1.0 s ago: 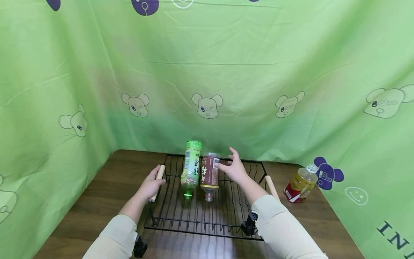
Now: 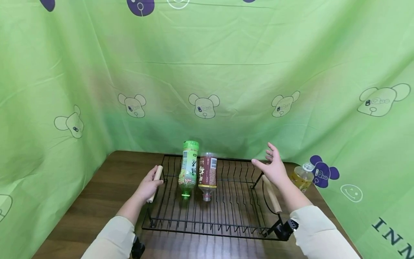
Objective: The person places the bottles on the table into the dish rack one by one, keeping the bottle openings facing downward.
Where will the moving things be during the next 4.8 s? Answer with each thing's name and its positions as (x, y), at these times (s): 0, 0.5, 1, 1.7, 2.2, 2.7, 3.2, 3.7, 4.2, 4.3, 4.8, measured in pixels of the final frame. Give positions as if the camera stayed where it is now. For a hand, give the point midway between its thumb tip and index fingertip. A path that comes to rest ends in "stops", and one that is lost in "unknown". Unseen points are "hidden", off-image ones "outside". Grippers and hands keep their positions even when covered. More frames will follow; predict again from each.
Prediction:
clear bottle with yellow and red label: (300, 180) (300, 180) (300, 180) (300, 180) (298, 183) (298, 183) (299, 182) (297, 177) (290, 168) (288, 166) (274, 160)
right hand: (273, 150) (295, 153) (314, 162) (319, 174) (316, 178) (315, 178) (315, 178) (313, 170) (305, 159) (303, 157) (287, 151)

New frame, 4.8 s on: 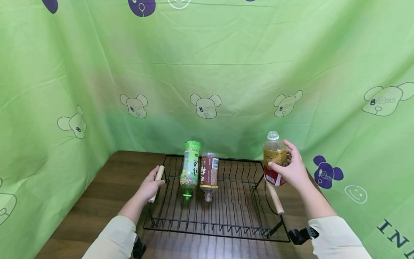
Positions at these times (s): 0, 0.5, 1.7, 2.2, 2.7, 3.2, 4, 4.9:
clear bottle with yellow and red label: (275, 160) (256, 161) (224, 178) (219, 184) (218, 186) (217, 185) (206, 170) (209, 165)
right hand: (289, 151) (267, 153) (229, 173) (223, 180) (222, 184) (220, 184) (239, 162) (238, 162)

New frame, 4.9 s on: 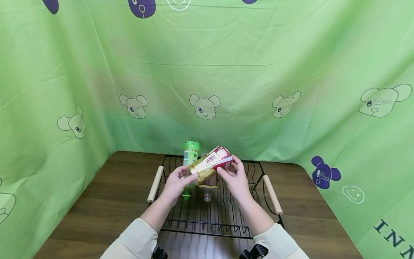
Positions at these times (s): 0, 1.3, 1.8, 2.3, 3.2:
clear bottle with yellow and red label: (208, 165) (226, 163) (233, 163) (232, 169) (228, 175)
left hand: (205, 171) (199, 168) (172, 165) (169, 171) (170, 173)
right hand: (237, 162) (250, 154) (256, 152) (251, 154) (244, 160)

